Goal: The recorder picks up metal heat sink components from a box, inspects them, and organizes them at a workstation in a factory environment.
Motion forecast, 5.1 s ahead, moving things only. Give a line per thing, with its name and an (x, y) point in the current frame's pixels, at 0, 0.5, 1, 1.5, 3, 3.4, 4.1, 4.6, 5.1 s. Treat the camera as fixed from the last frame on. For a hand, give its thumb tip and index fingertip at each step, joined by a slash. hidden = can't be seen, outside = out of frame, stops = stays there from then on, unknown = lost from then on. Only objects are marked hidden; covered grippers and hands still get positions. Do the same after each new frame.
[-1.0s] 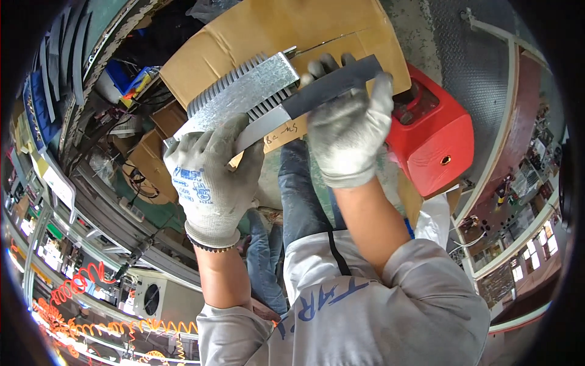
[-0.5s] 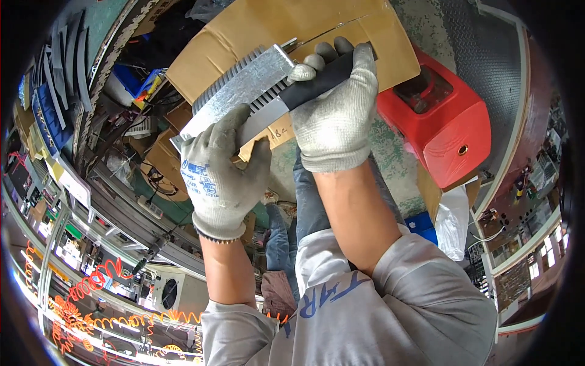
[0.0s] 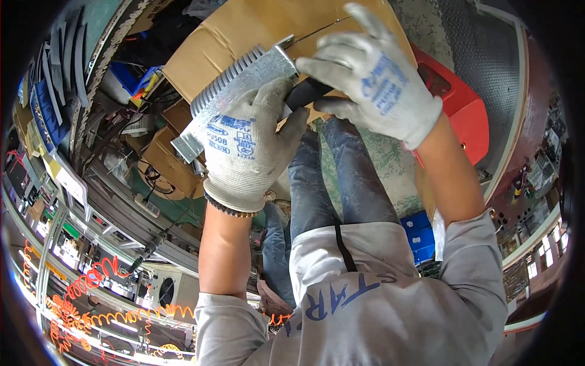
finned metal heat sink: (238, 90) (242, 88) (241, 86) (234, 98) (228, 110) (233, 108) (203, 205) (209, 162) (223, 127)
black foam strip: (304, 93) (298, 98) (290, 105) (253, 129) (238, 150) (251, 143) (224, 154) (217, 157) hidden
left hand: (298, 110)/(288, 79) (294, 110)/(286, 85) (280, 120)/(272, 96) (243, 150)/(184, 119) (176, 138)/(183, 116) (204, 118)/(197, 118) (217, 242)/(216, 228) (216, 181)/(215, 172) (229, 147)/(234, 145)
right hand: (329, 102)/(301, 59) (317, 104)/(292, 77) (304, 104)/(286, 85) (286, 109)/(272, 99) (273, 145)/(249, 112) (275, 119)/(275, 98) (226, 231)/(216, 224) (267, 208)/(257, 199) (264, 204)/(245, 192)

